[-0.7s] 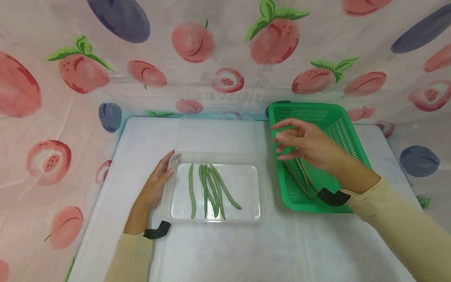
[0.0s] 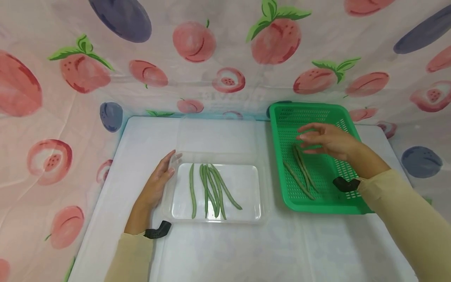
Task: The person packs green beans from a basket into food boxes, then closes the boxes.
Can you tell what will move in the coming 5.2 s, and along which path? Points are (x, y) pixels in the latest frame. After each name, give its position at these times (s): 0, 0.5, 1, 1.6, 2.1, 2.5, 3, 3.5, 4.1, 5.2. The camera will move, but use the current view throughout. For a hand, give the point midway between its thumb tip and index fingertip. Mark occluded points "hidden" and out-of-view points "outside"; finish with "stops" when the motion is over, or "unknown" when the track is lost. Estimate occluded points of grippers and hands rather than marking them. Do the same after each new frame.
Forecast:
green bean: (306, 170) (306, 170) (306, 170) (305, 170) (308, 172) (308, 174) (307, 165) (305, 161) (290, 164) (264, 166)
right hand: (300, 135) (300, 143) (297, 150) (298, 151) (301, 155) (301, 163) (300, 150) (295, 146) (282, 155) (259, 156)

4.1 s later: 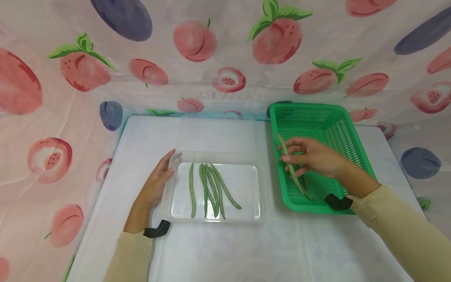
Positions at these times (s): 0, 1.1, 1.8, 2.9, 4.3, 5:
green bean: (290, 164) (264, 166) (249, 168) (237, 171) (224, 187) (224, 187)
right hand: (282, 155) (259, 155) (245, 158) (232, 159) (231, 159) (278, 130)

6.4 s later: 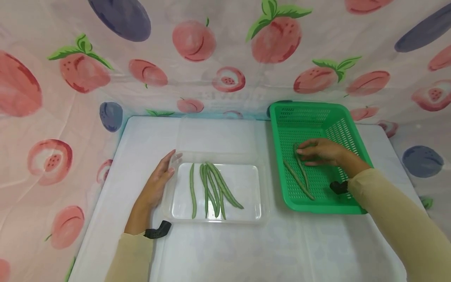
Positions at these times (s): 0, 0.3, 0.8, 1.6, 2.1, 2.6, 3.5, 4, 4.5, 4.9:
green bean: (302, 168) (302, 168) (301, 167) (303, 163) (304, 157) (299, 154) (280, 161) (270, 162) (259, 166) (251, 170)
right hand: (298, 150) (296, 154) (296, 157) (299, 149) (301, 144) (294, 139) (275, 155) (265, 156) (254, 158) (245, 159)

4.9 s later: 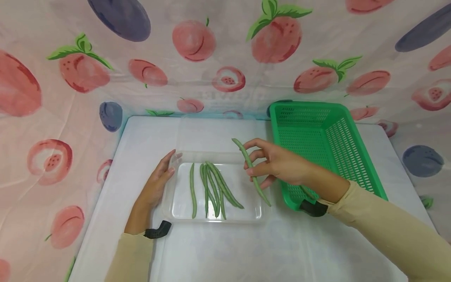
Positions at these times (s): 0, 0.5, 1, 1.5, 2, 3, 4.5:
green bean: (251, 170) (244, 171) (240, 171) (236, 173) (235, 172) (222, 191) (222, 191)
right hand: (245, 159) (237, 160) (233, 159) (230, 161) (229, 160) (246, 151) (290, 159)

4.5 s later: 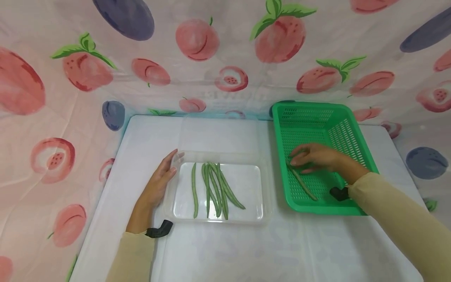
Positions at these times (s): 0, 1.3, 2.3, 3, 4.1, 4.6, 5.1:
green bean: (302, 183) (302, 176) (307, 161) (295, 160) (270, 158) (257, 163) (249, 168)
right hand: (292, 159) (294, 159) (301, 142) (290, 148) (268, 149) (256, 157) (247, 162)

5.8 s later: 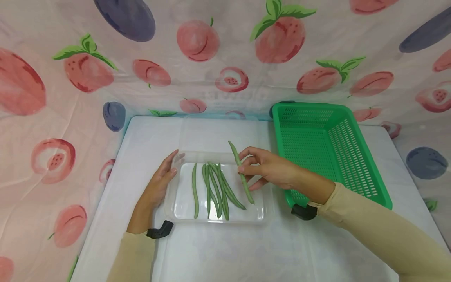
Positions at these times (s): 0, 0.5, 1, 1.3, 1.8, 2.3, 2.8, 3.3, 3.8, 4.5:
green bean: (241, 172) (226, 192) stops
green plastic basket: (328, 158) (328, 158) (328, 158) (329, 157) (342, 157) stops
left hand: (179, 159) (179, 159) (179, 159) (179, 159) (171, 152) (179, 121) (193, 118) (196, 119) (187, 110) (172, 123)
right hand: (239, 165) (238, 168) (251, 156) (260, 150) (273, 145) (262, 119) (244, 120) (244, 119) (253, 109) (263, 122)

